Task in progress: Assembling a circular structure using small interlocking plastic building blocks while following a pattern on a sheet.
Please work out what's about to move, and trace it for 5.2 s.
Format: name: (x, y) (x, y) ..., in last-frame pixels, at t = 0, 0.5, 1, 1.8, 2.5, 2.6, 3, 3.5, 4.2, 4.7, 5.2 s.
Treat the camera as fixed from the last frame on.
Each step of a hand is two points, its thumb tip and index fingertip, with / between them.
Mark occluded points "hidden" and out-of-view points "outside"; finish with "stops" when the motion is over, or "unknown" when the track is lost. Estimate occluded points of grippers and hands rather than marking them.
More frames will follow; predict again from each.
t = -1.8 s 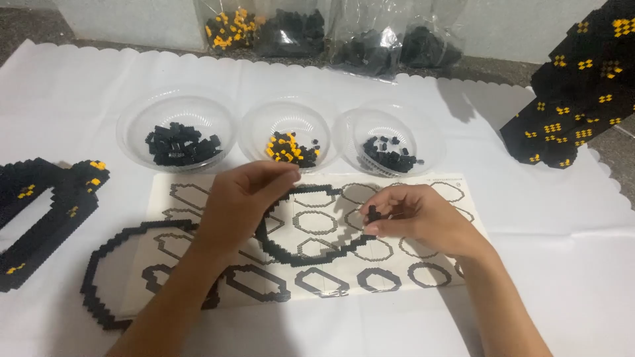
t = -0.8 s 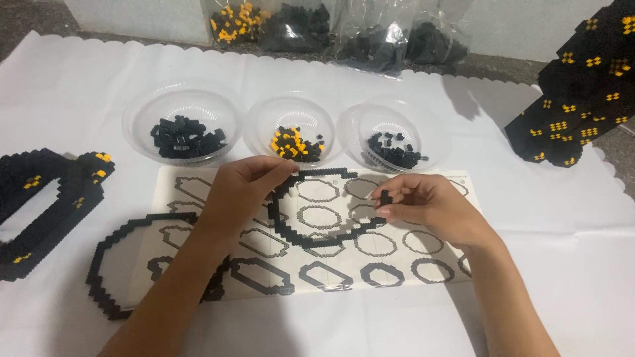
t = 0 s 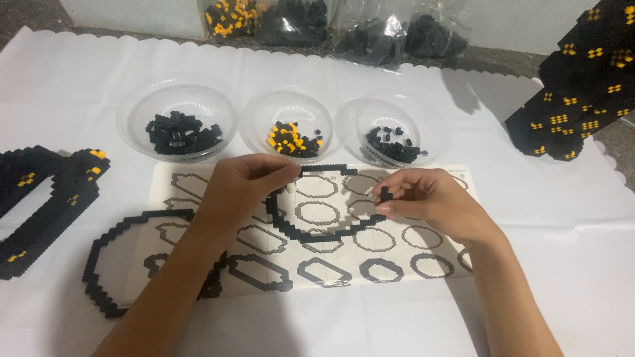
open C-shaped ring of black blocks: (324, 203) (324, 206) (325, 207) (327, 216) (326, 221) (326, 222) (326, 223) stops
left hand: (302, 167)/(297, 161) (301, 170)/(297, 163) (303, 170)/(296, 164) (303, 181)/(298, 173) (295, 196)/(295, 182) (296, 197)/(294, 184) (298, 195)/(296, 181) (296, 199)/(297, 184) (291, 202)/(293, 188) (295, 199)/(295, 195) (296, 202)/(297, 186)
right hand: (376, 212)/(372, 194) (374, 217)/(370, 198) (376, 218)/(370, 199) (376, 218)/(371, 201) (378, 220)/(376, 198) (377, 220)/(375, 198) (375, 221)/(374, 205) (376, 220)/(374, 203) (376, 217)/(372, 203) (428, 114)/(428, 113) (407, 148)/(397, 135)

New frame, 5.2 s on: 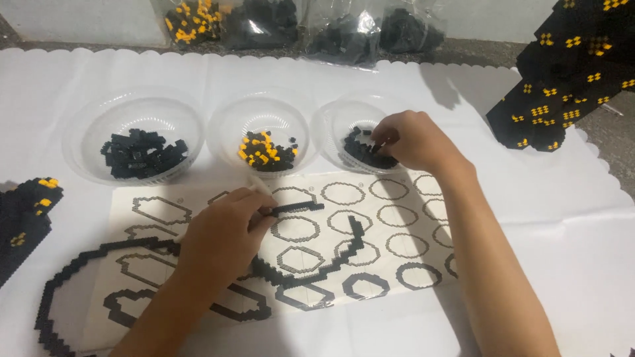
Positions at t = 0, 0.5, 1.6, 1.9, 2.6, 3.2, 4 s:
small black building block piece: (376, 149) (384, 145) (391, 139) (390, 139) (387, 132) (305, 215) (312, 212)
left hand: (269, 220)/(270, 202) (267, 217)/(271, 201) (269, 218)/(270, 203) (269, 217)/(270, 201) (271, 213)/(269, 203) (300, 223)/(302, 209) (300, 224)/(303, 207)
right hand: (385, 152)/(374, 139) (389, 148)/(375, 132) (397, 143)/(377, 124) (396, 146)/(376, 124) (390, 140)/(375, 114) (309, 225)/(307, 181) (319, 223)/(315, 198)

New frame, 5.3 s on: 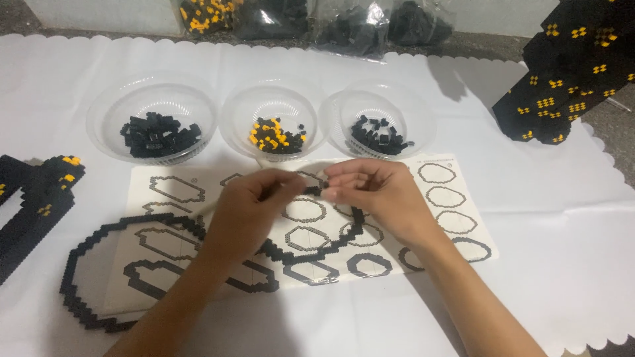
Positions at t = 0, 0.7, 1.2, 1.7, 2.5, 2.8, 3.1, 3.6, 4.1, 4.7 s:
small black building block piece: (319, 186) (331, 177) (311, 184) (313, 186) (314, 186) (314, 186) (315, 187) stops
left hand: (302, 184)/(304, 187) (278, 178)/(295, 174) (294, 181)/(304, 174) (301, 182)/(306, 181) (304, 184)/(306, 185) (303, 186)/(306, 184) (307, 187)/(307, 184) (309, 190)/(309, 185) (310, 193)/(309, 191) (307, 186)/(309, 184)
right hand: (324, 197)/(322, 176) (337, 184)/(330, 171) (319, 196)/(318, 179) (314, 199)/(318, 177) (313, 198)/(316, 177) (314, 199)/(317, 177) (316, 200)/(319, 177) stops

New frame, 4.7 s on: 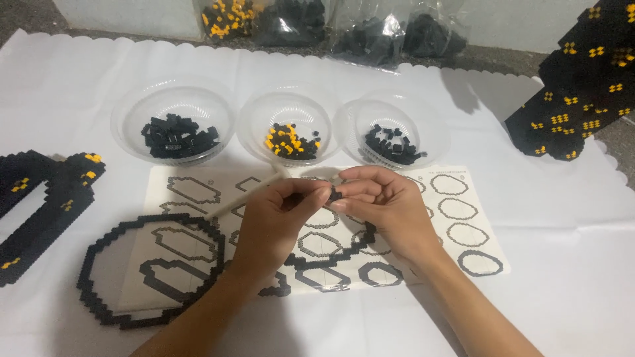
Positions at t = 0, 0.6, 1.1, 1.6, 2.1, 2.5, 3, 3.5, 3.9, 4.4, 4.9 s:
small black building block piece: (335, 194) (331, 191) (332, 192) (332, 193) (334, 193) (332, 195) (348, 180) (348, 180) (344, 181) (333, 192) (330, 194)
left hand: (325, 192)/(325, 190) (320, 186)/(323, 183) (323, 189)/(324, 187) (322, 191)/(325, 188) (325, 193)/(326, 190) (329, 196)/(329, 195) (291, 179)/(300, 165) (296, 179)/(303, 164) (292, 177)/(301, 163) (314, 185)/(315, 174) (317, 193)/(326, 179)
right hand: (337, 209)/(339, 176) (347, 197)/(338, 175) (348, 200)/(339, 173) (347, 202)/(338, 171) (349, 201)/(340, 171) (341, 204)/(329, 184) (358, 181)/(348, 170) (359, 183)/(349, 171) (353, 189)/(343, 172) (344, 201)/(336, 179) (340, 206)/(332, 183)

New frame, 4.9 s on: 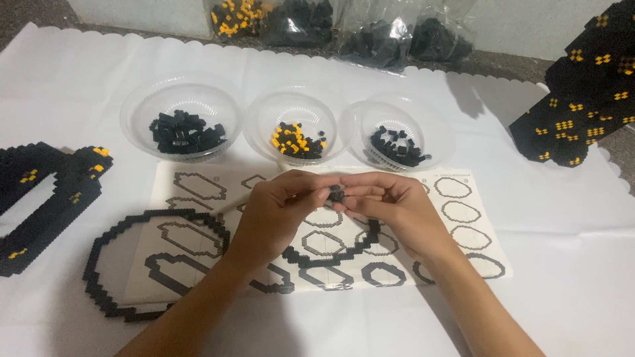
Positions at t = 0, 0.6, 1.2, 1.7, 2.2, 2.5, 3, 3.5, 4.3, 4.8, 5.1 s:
small black building block piece: (336, 193) (336, 196) (336, 198) (337, 200) (338, 200) (334, 214) (336, 212) (336, 213) (337, 203) (337, 200) (341, 195)
left hand: (324, 192)/(333, 179) (326, 196)/(336, 184) (323, 199)/(334, 184) (324, 201)/(335, 187) (326, 200)/(336, 190) (326, 210)/(333, 199) (333, 208)/(333, 195) (332, 207)/(333, 198) (332, 200)/(332, 190) (331, 198)/(329, 191) (337, 200)/(335, 187)
right hand: (346, 206)/(338, 183) (346, 207)/(338, 183) (346, 207)/(337, 183) (348, 208)/(338, 182) (348, 209)/(337, 182) (342, 226)/(331, 195) (343, 223)/(336, 190) (344, 224)/(337, 188) (345, 214)/(340, 184) stops

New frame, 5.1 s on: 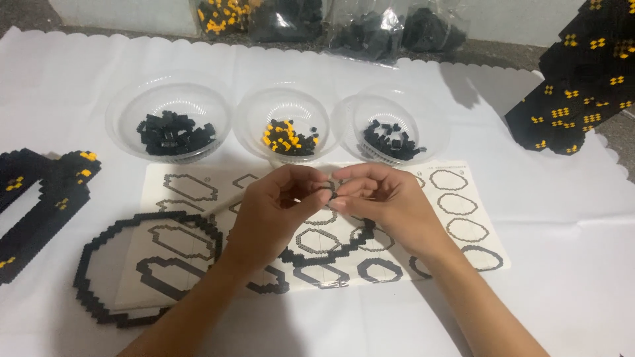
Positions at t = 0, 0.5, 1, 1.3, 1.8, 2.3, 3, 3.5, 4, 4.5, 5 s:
open C-shaped ring of black blocks: (317, 229) (317, 229) (317, 229) (314, 232) (312, 246) (312, 246) (314, 247) (315, 246) (313, 236) stops
small black building block piece: (332, 191) (336, 196) (359, 166) (356, 166) (345, 182) (339, 187) (347, 179) (339, 190) (329, 196) stops
left hand: (327, 196)/(326, 183) (327, 199)/(326, 181) (315, 201)/(318, 183) (309, 198)/(316, 186) (312, 207)/(317, 192) (314, 209)/(318, 201) (320, 214)/(324, 203) (315, 210)/(319, 200) (311, 198)/(316, 190) stops
right hand: (335, 209)/(332, 178) (338, 209)/(334, 176) (368, 177)/(357, 165) (365, 177)/(354, 167) (355, 188)/(342, 178) (350, 196)/(339, 185) (358, 182)/(348, 174) (352, 197)/(340, 185) (344, 208)/(333, 195) stops

